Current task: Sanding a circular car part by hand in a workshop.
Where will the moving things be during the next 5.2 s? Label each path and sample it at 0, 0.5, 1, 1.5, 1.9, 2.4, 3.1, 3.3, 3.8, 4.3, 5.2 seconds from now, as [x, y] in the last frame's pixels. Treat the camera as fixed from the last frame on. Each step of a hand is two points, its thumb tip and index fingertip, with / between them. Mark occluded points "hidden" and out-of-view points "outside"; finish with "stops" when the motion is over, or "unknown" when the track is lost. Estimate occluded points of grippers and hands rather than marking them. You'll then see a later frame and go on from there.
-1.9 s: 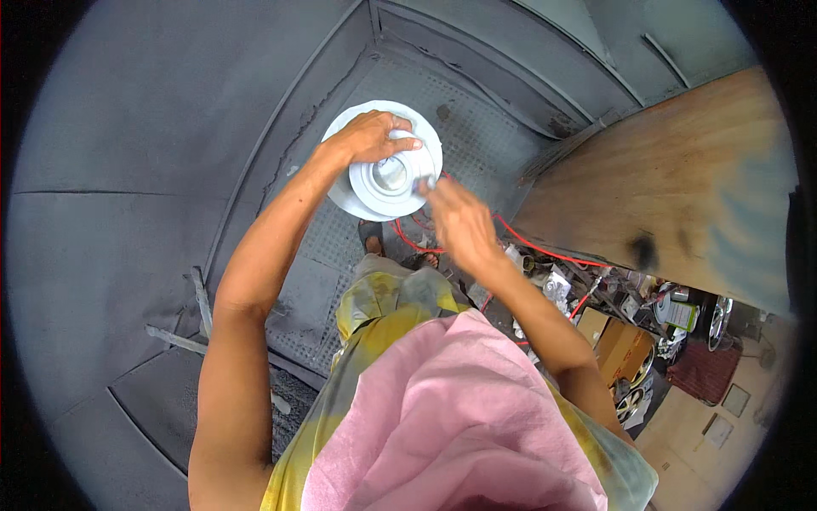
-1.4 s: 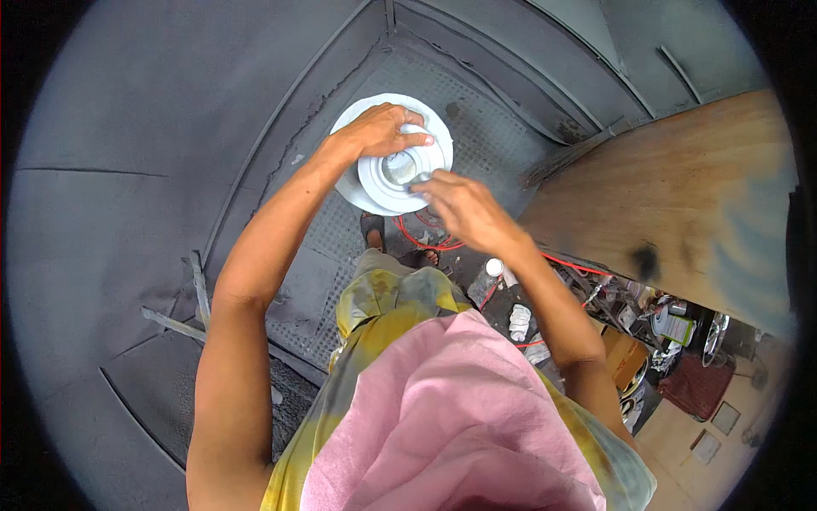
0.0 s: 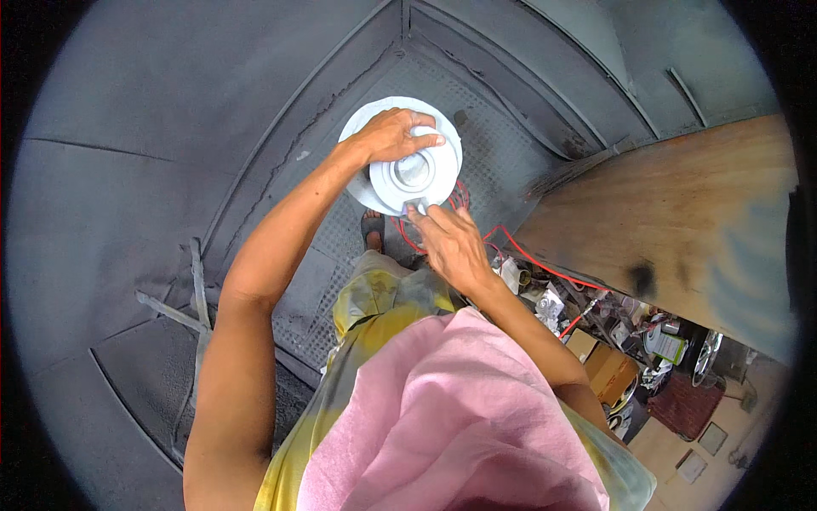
white ring-shaped wheel cap: [412, 169] [410, 169] [416, 168] [379, 126] [415, 174] [429, 180] [464, 211] [441, 190] [449, 213] [447, 201] [421, 178]
purple sandpaper piece: [414, 207] [395, 195] [460, 207] [461, 236] [473, 240] [470, 217] [483, 263] [458, 245] [454, 269] [455, 253] [436, 242]
left hand: [444, 146]/[432, 136] [441, 144]/[428, 133] [439, 135]/[426, 128] [357, 152]/[354, 173] [380, 186]/[373, 203] [376, 224]/[384, 124] [359, 212]/[439, 138] [377, 193]/[439, 124] [394, 120]/[395, 106] [377, 135]/[378, 141] [395, 151]/[398, 158]
right hand: [420, 229]/[409, 205] [404, 213]/[393, 194] [457, 219]/[456, 202] [455, 245]/[459, 232] [458, 234]/[468, 232] [448, 206]/[456, 212] [469, 244]/[473, 260] [446, 225]/[450, 239] [444, 246]/[446, 261] [444, 234]/[447, 249] [422, 220]/[426, 236]

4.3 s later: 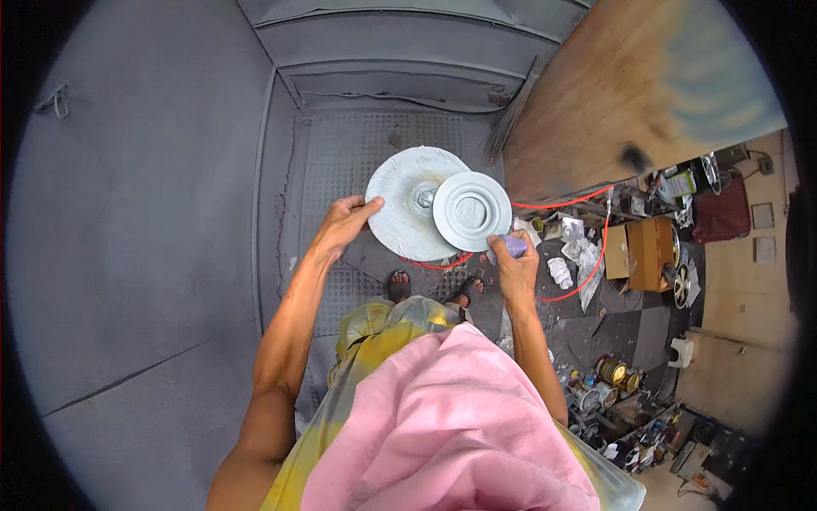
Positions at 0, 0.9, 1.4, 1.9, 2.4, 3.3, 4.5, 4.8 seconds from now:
white ring-shaped wheel cap: [472, 212] [452, 209] [434, 202] [426, 201] [426, 201] [426, 201] [425, 199] [454, 204]
purple sandpaper piece: [509, 245] [498, 248] [497, 259] [477, 241] [447, 250] [467, 226] [481, 252] [502, 240]
left hand: [383, 200]/[379, 204] [424, 202]/[423, 206] [408, 178]/[404, 186] [404, 196]/[402, 184] [431, 241]/[433, 239] [423, 232]/[419, 232] [436, 244]/[427, 165] [453, 248]/[474, 173]
right hand: [491, 238]/[502, 247] [476, 240]/[487, 249] [491, 249]/[490, 257] [474, 246]/[474, 242] [460, 256]/[462, 244] [474, 240]/[477, 237] [480, 253]/[483, 250] [497, 237]/[498, 239]

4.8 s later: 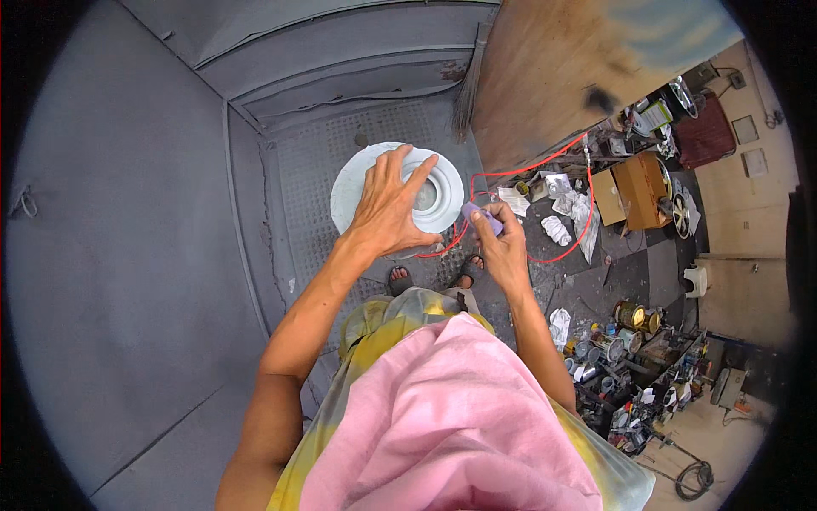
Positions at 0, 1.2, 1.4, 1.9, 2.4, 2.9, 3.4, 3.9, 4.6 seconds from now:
white ring-shaped wheel cap: [421, 193] [433, 190] [426, 192] [429, 183] [417, 177] [418, 177] stops
purple sandpaper piece: [480, 217] [472, 171] [466, 188] [464, 180] [426, 155] [428, 154] [457, 175] [455, 167] [463, 170]
left hand: [432, 237]/[433, 156] [437, 234]/[429, 149] [437, 234]/[416, 151] [444, 230]/[414, 143] [443, 212]/[393, 141] [445, 210]/[392, 139] [443, 210]/[391, 143] [446, 209]/[399, 143] [416, 154]/[386, 146]
right hand: [474, 215]/[476, 216] [452, 162]/[475, 172] [452, 185]/[480, 193] [452, 175]/[483, 179] [420, 157]/[441, 152] [420, 162]/[437, 148] [445, 175]/[472, 179] [440, 167]/[466, 172] [452, 165]/[460, 159]

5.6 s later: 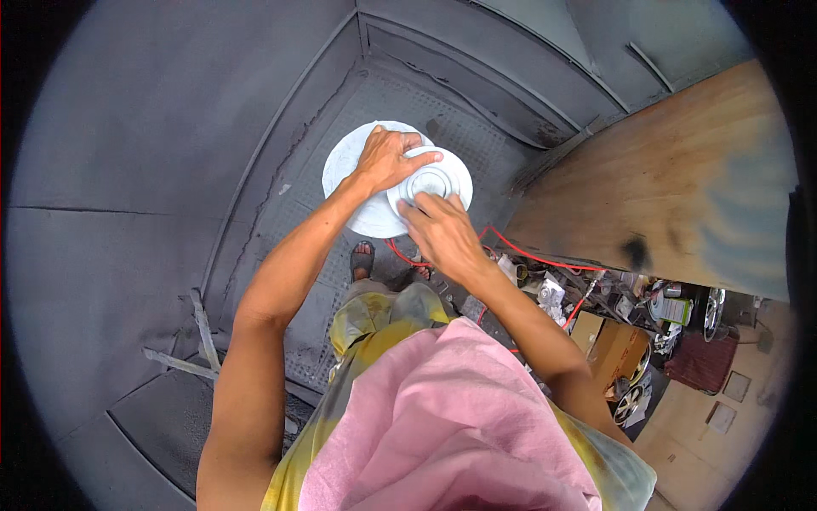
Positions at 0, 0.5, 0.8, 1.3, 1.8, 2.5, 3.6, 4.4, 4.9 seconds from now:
purple sandpaper piece: [407, 207] [401, 205] [398, 197] [412, 220] [401, 204] [410, 218] [391, 195] [402, 198] [418, 214]
left hand: [441, 160]/[414, 157] [439, 163]/[412, 160] [441, 161]/[414, 157] [439, 161]/[412, 159] [437, 161]/[409, 161] [437, 160]/[407, 163] [438, 160]/[410, 160] [437, 160]/[412, 158] [420, 188]/[408, 140]
right hand: [412, 228]/[403, 206] [407, 224]/[401, 207] [405, 215]/[398, 196] [415, 238]/[408, 219] [406, 219]/[403, 206] [413, 235]/[407, 217] [396, 213]/[389, 194] [409, 220]/[407, 207] [421, 235]/[418, 217]

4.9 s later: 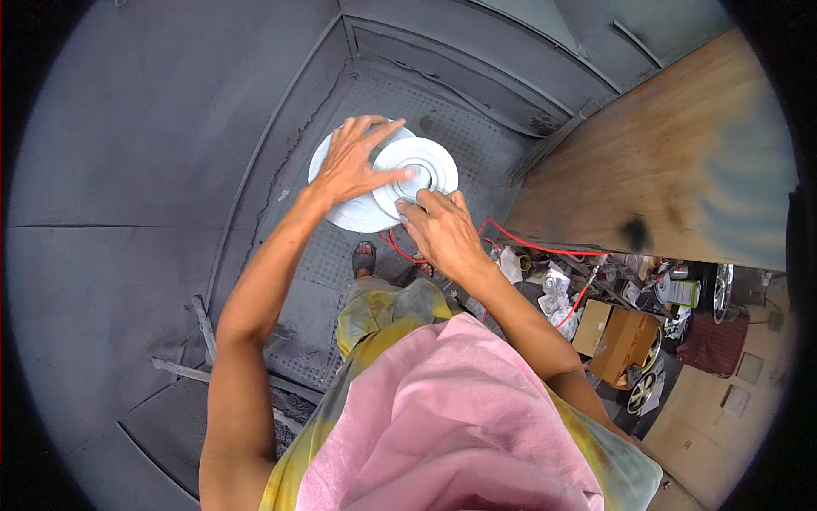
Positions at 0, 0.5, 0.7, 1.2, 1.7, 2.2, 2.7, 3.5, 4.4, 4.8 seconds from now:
left hand: [407, 180]/[393, 134] [355, 243]/[383, 133] [352, 240]/[390, 132] [357, 238]/[397, 132] [372, 232]/[415, 126] [378, 234]/[426, 132] [377, 235]/[427, 135] [379, 234]/[403, 124] [371, 234]/[410, 126] [374, 230]/[421, 127]
right hand: [410, 226]/[406, 209] [411, 221]/[405, 203] [411, 222]/[406, 203] [401, 213]/[395, 195] [405, 223]/[400, 201] stops

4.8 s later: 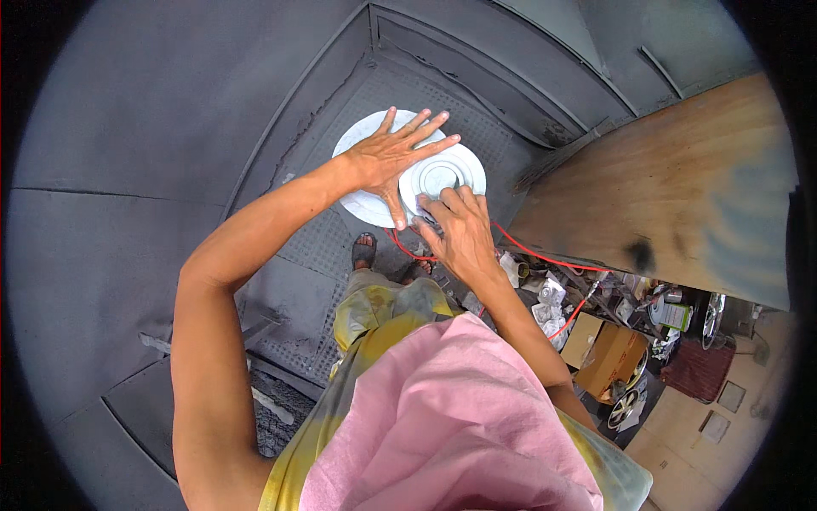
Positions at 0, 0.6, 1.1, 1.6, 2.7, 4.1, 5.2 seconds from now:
white ring-shaped wheel cap: [442, 181] [442, 182] [444, 186] [442, 188] [471, 207] [615, 259] [640, 311]
purple sandpaper piece: [426, 211] [427, 212] [432, 215] [472, 193] hidden hidden hidden
left hand: [392, 226]/[451, 128] [391, 220]/[441, 134] [428, 164]/[411, 150] [425, 170]/[407, 157] [487, 165]/[466, 172] [610, 260]/[613, 251] [632, 319]/[636, 307]
right hand: [421, 224]/[424, 201] [424, 225]/[426, 205] [432, 229]/[429, 213] [472, 212]/[471, 194] [436, 248]/[451, 224] [494, 431]/[491, 434] [398, 420]/[392, 420]

